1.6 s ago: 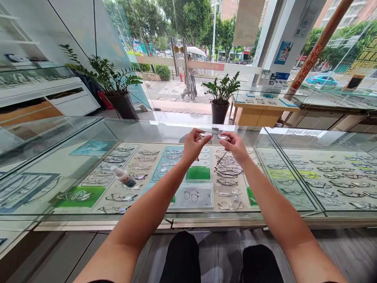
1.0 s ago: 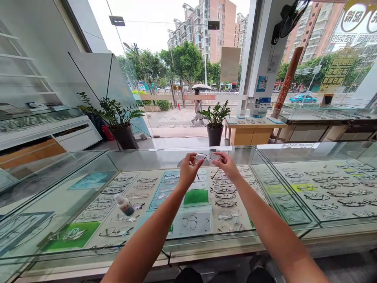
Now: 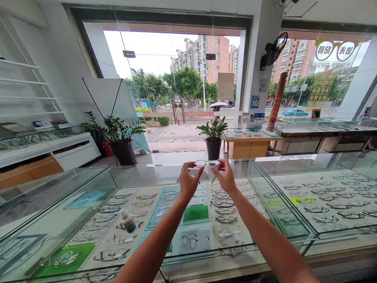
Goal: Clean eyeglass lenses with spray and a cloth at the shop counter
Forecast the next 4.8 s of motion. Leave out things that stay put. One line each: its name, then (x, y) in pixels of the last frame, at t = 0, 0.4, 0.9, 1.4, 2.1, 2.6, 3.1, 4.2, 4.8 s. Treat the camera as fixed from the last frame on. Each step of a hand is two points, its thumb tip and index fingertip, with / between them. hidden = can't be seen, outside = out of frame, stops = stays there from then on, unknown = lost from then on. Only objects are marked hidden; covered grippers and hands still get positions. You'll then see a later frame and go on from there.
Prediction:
round thin-framed eyeglasses: (207, 164) (212, 135) (213, 143) (217, 143) (219, 143) (219, 142) (218, 139) stops
left hand: (202, 166)/(194, 164) (207, 141)/(195, 135) (208, 151)/(196, 141) (210, 151)/(198, 141) (214, 153)/(203, 143) (217, 153)/(206, 141) (214, 150)/(198, 136) (207, 144)/(194, 131) (208, 145)/(196, 131)
right hand: (212, 166)/(217, 162) (221, 141)/(228, 132) (221, 150)/(226, 140) (226, 150)/(230, 139) (229, 150)/(233, 138) (230, 150)/(233, 137) (230, 147)/(233, 132) (239, 140)/(232, 134) (239, 140)/(233, 133)

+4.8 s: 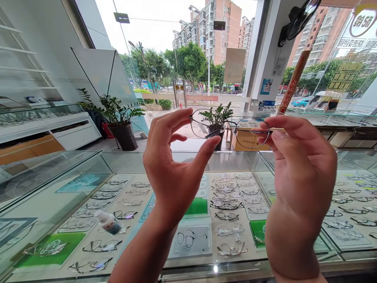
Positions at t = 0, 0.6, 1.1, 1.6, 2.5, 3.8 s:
round thin-framed eyeglasses: (231, 127) (233, 130) (233, 144) (230, 145) (228, 135) hidden
left hand: (217, 137)/(197, 111) (219, 138)/(202, 112) (231, 153)/(221, 123) (231, 154)/(226, 122) (232, 145)/(230, 150) unknown
right hand: (274, 133)/(261, 120) (277, 136)/(264, 120) (243, 143)/(239, 144) (235, 146)/(233, 150) (232, 143)/(230, 147) (228, 143)/(260, 166)

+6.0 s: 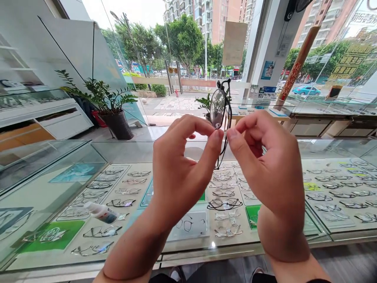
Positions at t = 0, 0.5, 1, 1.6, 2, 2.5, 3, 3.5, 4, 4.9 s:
round thin-framed eyeglasses: (221, 119) (223, 134) (226, 126) (232, 136) (232, 137) (234, 133) (211, 213) (204, 211) stops
left hand: (220, 134)/(219, 144) (215, 145)/(217, 154) (219, 139)/(217, 144) (229, 145)/(225, 152) (230, 147)/(229, 153) (234, 147)/(232, 154) (214, 214)/(209, 218) (205, 213)/(200, 213) (206, 208)/(201, 208) (203, 211)/(199, 210)
right hand: (229, 134)/(233, 141) (225, 148)/(225, 159) (231, 141)/(227, 142) (242, 135)/(237, 130) (245, 131)/(239, 118) (239, 124)/(232, 119) (232, 225)/(224, 206) outside outside outside

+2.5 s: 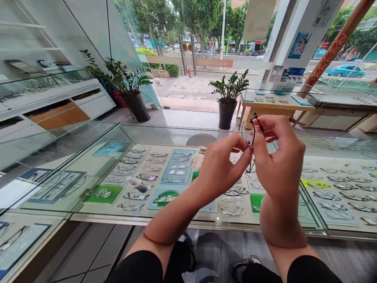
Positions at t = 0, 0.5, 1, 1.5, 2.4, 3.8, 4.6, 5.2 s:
round thin-framed eyeglasses: (250, 141) (223, 203) (214, 198) (215, 195) (215, 196) (218, 199) (222, 205) (219, 204)
left hand: (249, 153)/(247, 159) (225, 204)/(220, 205) (216, 200)/(211, 198) (216, 195)/(212, 194) (214, 197)/(210, 195) (216, 207)/(211, 202) (219, 211)/(214, 207) (218, 213)/(214, 209)
right hand: (257, 134)/(251, 128) (240, 216)/(236, 201) outside outside outside (221, 217)/(226, 195) (237, 211)/(246, 186) (213, 221)/(214, 206)

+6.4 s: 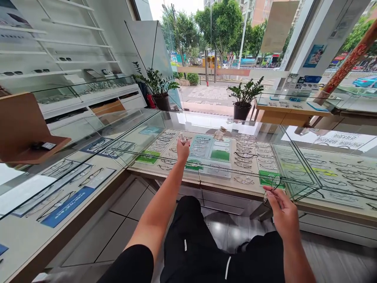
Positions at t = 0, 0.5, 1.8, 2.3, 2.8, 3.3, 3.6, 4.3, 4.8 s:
round thin-framed eyeglasses: (272, 189) (242, 190) (239, 195) (242, 195) (250, 187) (262, 160) (263, 151) (276, 159) (279, 177)
small spray bottle: (183, 141) (205, 181) (220, 194) (199, 160) (186, 145) stops
left hand: (190, 139)/(188, 142) (196, 162)/(205, 185) (230, 190)/(218, 200) (206, 160)/(202, 162) (191, 147)/(188, 142) (197, 152)/(192, 146) (213, 154)/(209, 146) (223, 145)/(218, 137) (220, 138)/(220, 137)
right hand: (268, 193)/(264, 189) (240, 193)/(233, 194) (239, 195)/(232, 196) (244, 195)/(237, 196) (253, 187)/(245, 188) (263, 160)/(255, 161) (268, 150)/(260, 151) (288, 160)/(283, 160) (287, 178)/(279, 178)

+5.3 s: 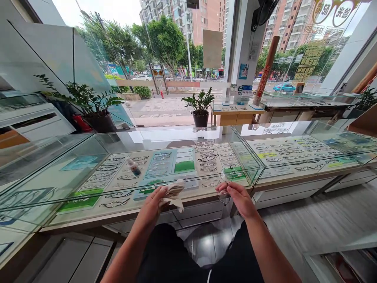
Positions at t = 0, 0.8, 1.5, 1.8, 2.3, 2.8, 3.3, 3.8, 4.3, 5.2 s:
round thin-framed eyeglasses: (224, 188) (208, 210) (202, 212) (202, 210) (203, 207) (201, 210) (201, 211) (201, 211) (200, 211) (210, 199)
beige cleaning cloth: (174, 195) (194, 207) (196, 203) (196, 203) (199, 200) (200, 201) (202, 199) (202, 200) (202, 201) (198, 206)
left hand: (170, 185)/(173, 186) (190, 202)/(195, 203) (199, 206)/(196, 201) (202, 208)/(200, 204) (196, 204)/(201, 206) (200, 205)/(200, 204) (199, 203)/(200, 205) (197, 202)/(201, 205) (195, 198)/(199, 206) (195, 204)/(201, 213)
right hand: (228, 185)/(221, 190) (207, 212)/(202, 220) (202, 213)/(199, 223) (200, 215)/(198, 225) (203, 209)/(202, 217) (199, 213)/(196, 224) (201, 213)/(200, 226) (201, 212)/(200, 225) (200, 212)/(197, 225) (210, 200)/(206, 208)

